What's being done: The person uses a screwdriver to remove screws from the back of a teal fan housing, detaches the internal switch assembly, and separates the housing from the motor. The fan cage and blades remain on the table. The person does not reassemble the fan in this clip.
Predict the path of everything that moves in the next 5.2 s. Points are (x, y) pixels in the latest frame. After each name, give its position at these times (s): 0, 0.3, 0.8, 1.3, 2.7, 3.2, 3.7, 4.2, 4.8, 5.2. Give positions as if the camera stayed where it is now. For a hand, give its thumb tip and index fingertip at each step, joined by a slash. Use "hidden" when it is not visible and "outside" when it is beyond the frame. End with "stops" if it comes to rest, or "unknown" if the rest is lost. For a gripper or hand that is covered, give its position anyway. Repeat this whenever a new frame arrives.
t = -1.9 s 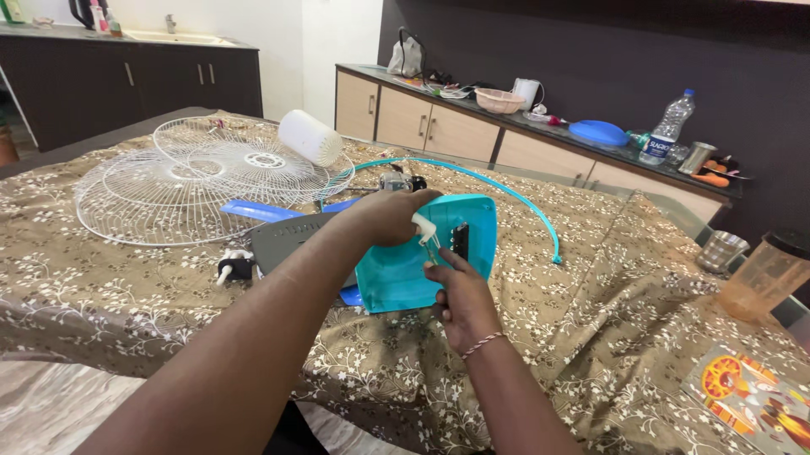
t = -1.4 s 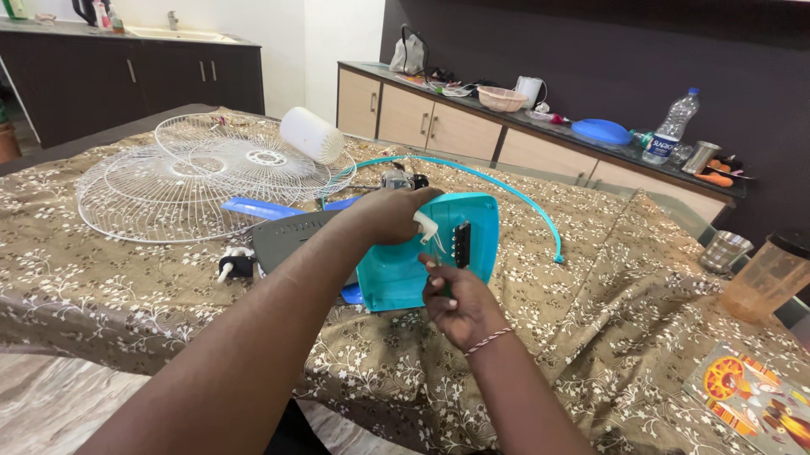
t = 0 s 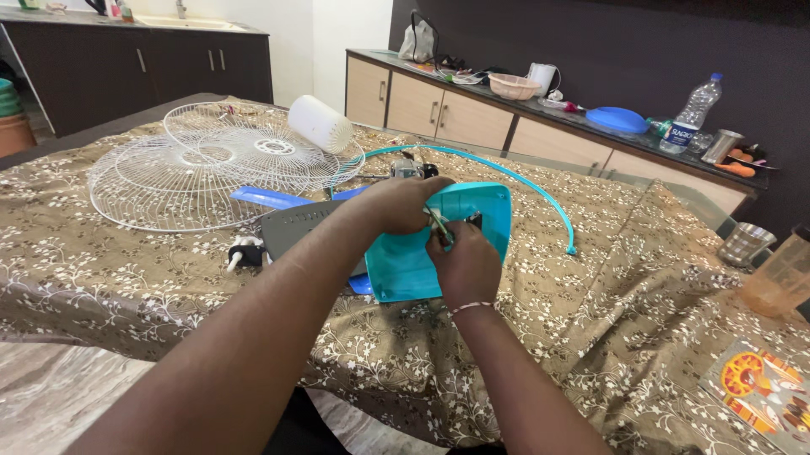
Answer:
green-handled screwdriver: (438, 225) (439, 225) (442, 234) (442, 234) (446, 230) (452, 225) (454, 227) (460, 226) (459, 231) (461, 247)
left hand: (421, 222)/(450, 180) (430, 226)/(452, 182) (427, 231)/(451, 180) (424, 240)/(448, 182) (424, 238)/(450, 183) (426, 238)/(451, 183) (424, 239)/(450, 183) (426, 248)/(454, 169) (430, 258)/(415, 236) (435, 260)/(421, 240)
right hand: (432, 235)/(444, 233) (431, 238)/(441, 233) (434, 235)/(443, 233) (434, 239)/(443, 234) (436, 237)/(446, 234) (435, 238)/(443, 231) (437, 231)/(441, 236) (441, 232)/(443, 234) (436, 234)/(441, 236) (439, 251)/(446, 251)

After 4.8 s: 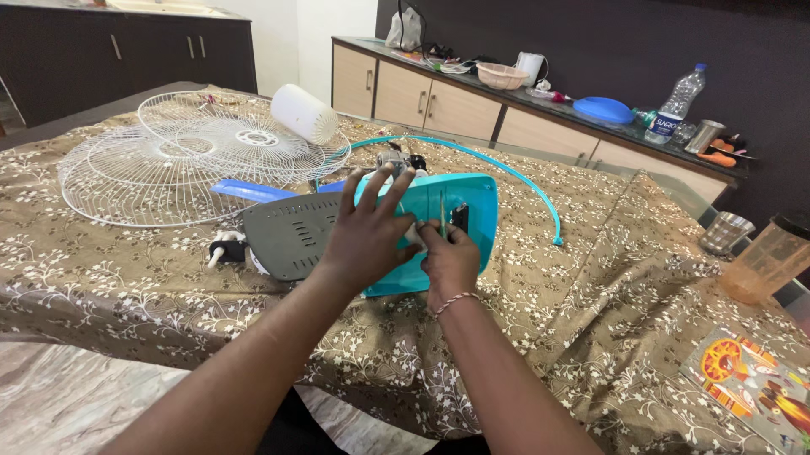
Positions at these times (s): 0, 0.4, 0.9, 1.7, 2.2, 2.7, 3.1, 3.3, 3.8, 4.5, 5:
teal fan base housing: (425, 234) (427, 233) (424, 234) (424, 234) (424, 234) (425, 236) (424, 235) (421, 235) (401, 225) (373, 211) (377, 213)
green-handled screwdriver: (444, 222) (446, 238) (452, 261) (447, 271) (485, 264) (540, 288) (566, 275) (530, 268) (496, 251) (477, 264) (421, 260)
small white cylindrical capacitor: (413, 234) (413, 243) (418, 265) (420, 283) (460, 272) (531, 286) (534, 291) stops
left hand: (415, 250)/(400, 227) (420, 252)/(405, 231) (426, 277)/(416, 259) (429, 293)/(421, 275) (432, 303)/(431, 265) (429, 304)/(432, 286) (428, 305)/(429, 294) (437, 315)/(439, 308) (469, 301)/(472, 300) (413, 245)/(418, 245) (404, 245)/(422, 264)
right hand: (421, 225)/(426, 227) (424, 242)/(431, 243) (435, 272)/(439, 265) (432, 285)/(432, 271) (468, 275)/(471, 268) (529, 294)/(538, 289) (547, 272)/(542, 290) (515, 263)/(514, 276) (480, 247)/(481, 259) (468, 275)/(463, 284) (426, 275)/(420, 258)

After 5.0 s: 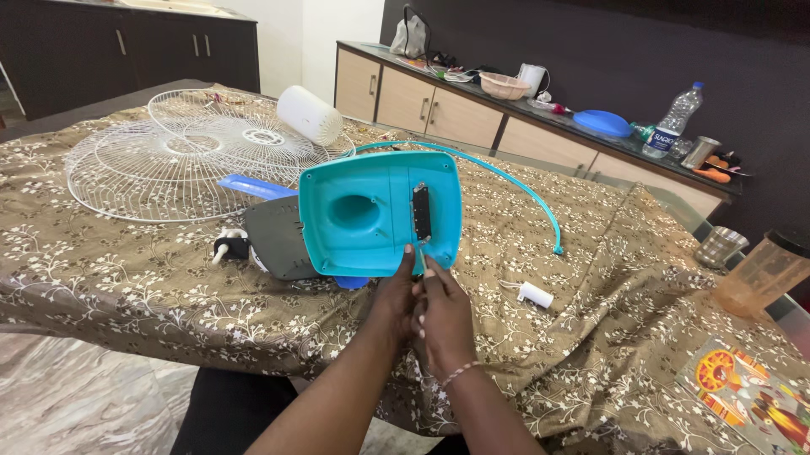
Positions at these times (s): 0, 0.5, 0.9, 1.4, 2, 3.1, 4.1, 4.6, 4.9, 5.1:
green-handled screwdriver: (424, 260) (424, 263) (427, 261) (428, 266) (429, 263) (436, 258) (447, 262) (430, 275) (435, 272) (437, 272)
left hand: (406, 245)/(423, 265) (417, 259)/(422, 271) stops
right hand: (429, 275)/(422, 258) (433, 270)/(419, 257) (436, 269)/(422, 261) (438, 269)/(427, 270) (439, 267)/(423, 263) (429, 262)/(434, 257) (438, 263)/(445, 253) (423, 281)/(427, 265) (430, 281)/(437, 265) (430, 282)/(439, 263)

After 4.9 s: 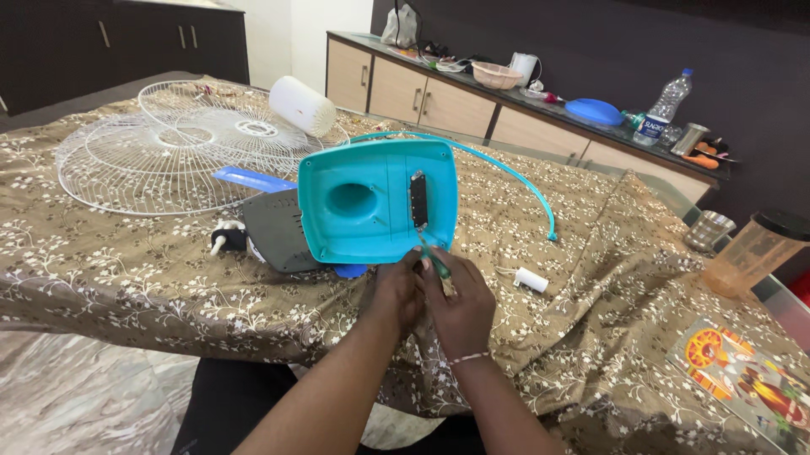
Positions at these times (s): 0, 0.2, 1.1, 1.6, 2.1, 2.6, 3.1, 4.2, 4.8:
teal fan base housing: (378, 202) (380, 203) (381, 201) (381, 200) (384, 199) (394, 199) (391, 201) (416, 196) (411, 199)
green-handled screwdriver: (432, 257) (434, 256) (439, 255) (438, 244) (435, 238) (430, 244) (431, 243) (442, 249) (454, 264)
right hand: (427, 265)/(433, 250) (427, 266)/(436, 247) (433, 266)/(442, 250) (433, 250)/(437, 240) (444, 241)/(426, 261) (420, 254)/(429, 266) (432, 271)/(440, 254) (439, 262)/(447, 274) (446, 267)/(450, 256)

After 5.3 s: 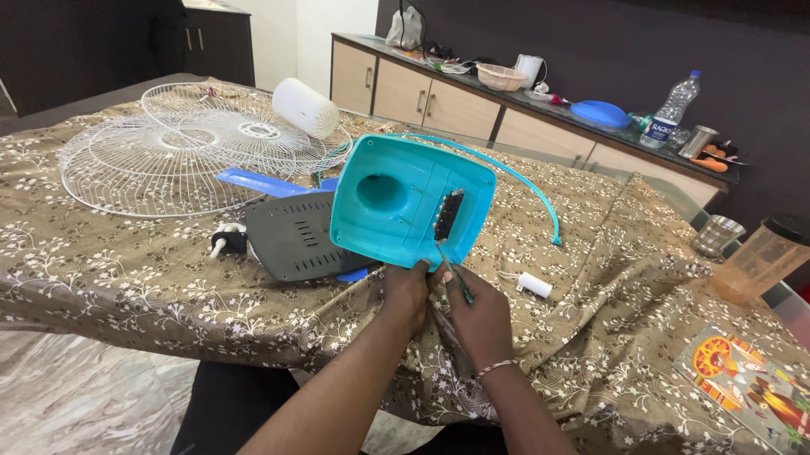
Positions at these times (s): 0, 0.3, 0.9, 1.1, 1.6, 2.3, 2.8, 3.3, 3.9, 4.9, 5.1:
green-handled screwdriver: (456, 276) (456, 275) (458, 275) (447, 263) (450, 261) (452, 261) (449, 257) (463, 264) (468, 272) stops
right hand: (446, 277)/(450, 266) (448, 276)/(452, 265) (452, 274)/(455, 267) (458, 273)/(433, 277) (458, 272)/(439, 274) (463, 269)/(445, 273) (453, 276)/(456, 270) (452, 258)/(458, 253) (460, 269)/(461, 264) (459, 272)/(463, 260) (462, 274)/(467, 261)

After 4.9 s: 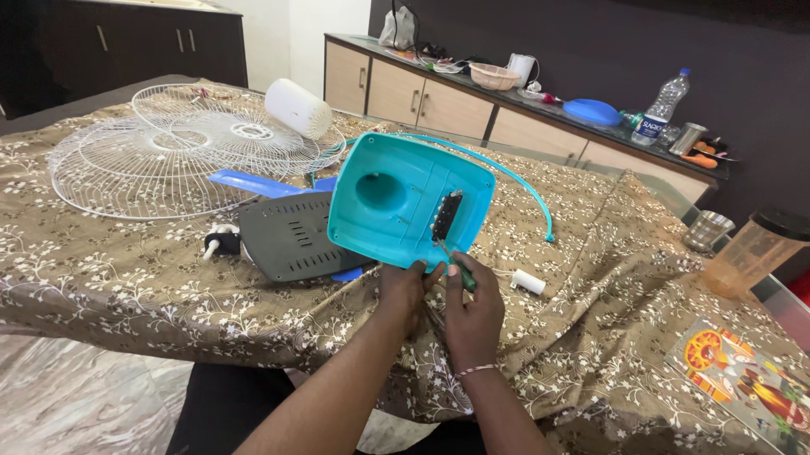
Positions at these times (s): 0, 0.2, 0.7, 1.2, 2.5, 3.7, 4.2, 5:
right hand: (452, 269)/(457, 257) (456, 272)/(461, 258) (460, 274)/(462, 262) (458, 276)/(461, 265) (452, 273)/(467, 264) (460, 267)/(473, 268) (448, 271)/(448, 264) (459, 268)/(467, 263)

